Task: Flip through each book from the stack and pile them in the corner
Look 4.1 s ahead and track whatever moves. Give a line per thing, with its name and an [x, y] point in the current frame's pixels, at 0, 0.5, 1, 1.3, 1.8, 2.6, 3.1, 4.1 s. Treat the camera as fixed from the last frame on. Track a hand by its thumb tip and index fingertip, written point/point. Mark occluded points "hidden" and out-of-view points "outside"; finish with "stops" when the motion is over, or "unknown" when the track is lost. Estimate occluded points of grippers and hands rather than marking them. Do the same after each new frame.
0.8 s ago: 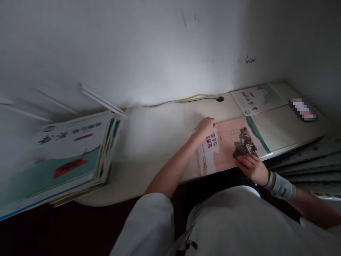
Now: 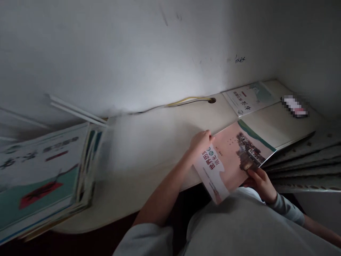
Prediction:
pink history book: [233, 158] [252, 112] [251, 97] stops
clear plastic book cover: [144, 146] [144, 146] [144, 146] [144, 146] [144, 146] [158, 144] [172, 154] [182, 153]
left hand: [212, 137]/[210, 140] [225, 105]/[227, 104] unknown
right hand: [248, 171]/[246, 171] [266, 120]/[265, 118] [258, 99]/[254, 101] [261, 102]/[261, 108] [257, 100]/[257, 103] [206, 130]/[204, 126] [210, 120]/[209, 119] [240, 154]/[231, 139]

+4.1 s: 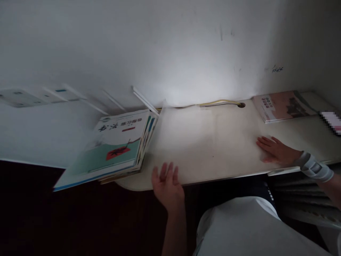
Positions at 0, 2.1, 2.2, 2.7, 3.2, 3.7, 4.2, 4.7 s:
white and green calligraphy book: [112, 147] [85, 135] [82, 116] [205, 137] [199, 147] stops
left hand: [167, 172]/[151, 169] [57, 139]/[65, 144] [19, 130]/[40, 134] [178, 147]/[180, 146] [177, 155]/[181, 155] [181, 161]/[180, 156] [183, 168]/[182, 161] [180, 170]/[181, 162]
right hand: [263, 161]/[255, 144] [254, 151]/[250, 140] [250, 151]/[246, 137] [224, 138]/[224, 133] [217, 143]/[218, 135] [217, 144]/[218, 138] [205, 175]/[203, 157] [202, 179]/[201, 169]

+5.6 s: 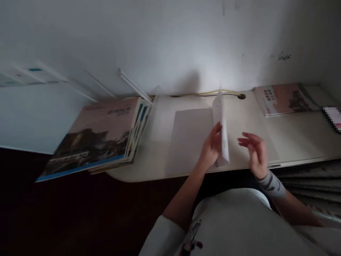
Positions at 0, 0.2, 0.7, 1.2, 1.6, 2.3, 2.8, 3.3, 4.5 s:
left hand: [218, 136]/[219, 128] [245, 144]/[241, 130] [246, 156]/[251, 147] [240, 158]/[244, 150] [241, 156]/[243, 148] [242, 154]/[248, 145] [245, 155]/[251, 145] [244, 156]/[251, 148] [247, 151]/[248, 144]
right hand: [250, 146]/[246, 136] [267, 135]/[261, 129] [255, 141]/[255, 131] [249, 149]/[252, 139] [256, 147]/[252, 139] [251, 147]/[252, 139] [259, 145]/[258, 137] [261, 147]/[256, 137] [267, 147]/[265, 135]

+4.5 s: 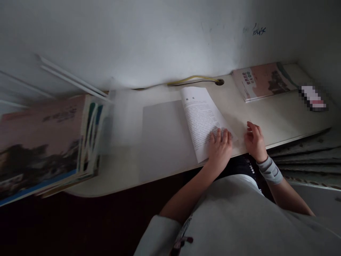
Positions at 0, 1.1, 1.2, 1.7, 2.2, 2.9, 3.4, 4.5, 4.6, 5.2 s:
left hand: [228, 142]/[229, 134] [232, 149]/[236, 140] [232, 150]/[237, 142] [225, 113]/[222, 105] [227, 114]/[221, 102] [227, 120]/[224, 109] [222, 101]/[220, 97] [226, 113]/[225, 98] [228, 115]/[226, 100] [228, 116]/[227, 108]
right hand: [247, 135]/[245, 123] [242, 137]/[241, 129] [242, 137]/[241, 128] [236, 140]/[234, 131] [233, 142]/[235, 129] [222, 105]/[223, 106] [228, 99]/[227, 99] [230, 100]/[227, 96] [229, 100]/[227, 97] [227, 103]/[225, 96]

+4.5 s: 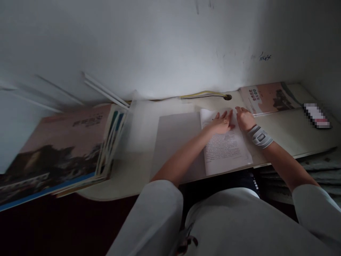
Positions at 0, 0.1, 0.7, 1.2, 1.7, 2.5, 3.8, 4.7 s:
white and green calligraphy book: [202, 143] [203, 143] [203, 142] [203, 143] [206, 142] [206, 142] [207, 142] [213, 141]
left hand: [233, 125]/[232, 112] [235, 127]/[233, 114] [235, 128]/[234, 121] [218, 136]/[210, 120] [220, 135]/[213, 121] [226, 152]/[220, 135] [165, 149]/[160, 141] [166, 150]/[164, 143]
right hand: [237, 114]/[235, 110] [236, 114]/[235, 111] [234, 117]/[233, 110] [240, 126]/[239, 116] [240, 130]/[240, 118] [234, 141]/[235, 125] [206, 145]/[205, 142] [221, 171]/[213, 147]

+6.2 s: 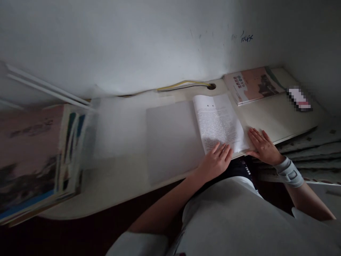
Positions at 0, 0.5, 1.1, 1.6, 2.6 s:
left hand: [227, 158]/[232, 151] [230, 158]/[234, 151] [233, 154]/[236, 148] [210, 161]/[200, 138] [210, 161]/[203, 141]
right hand: [246, 154]/[248, 131] [247, 155]/[249, 133] [242, 158]/[243, 141] [237, 150]/[232, 147] [235, 149]/[233, 150]

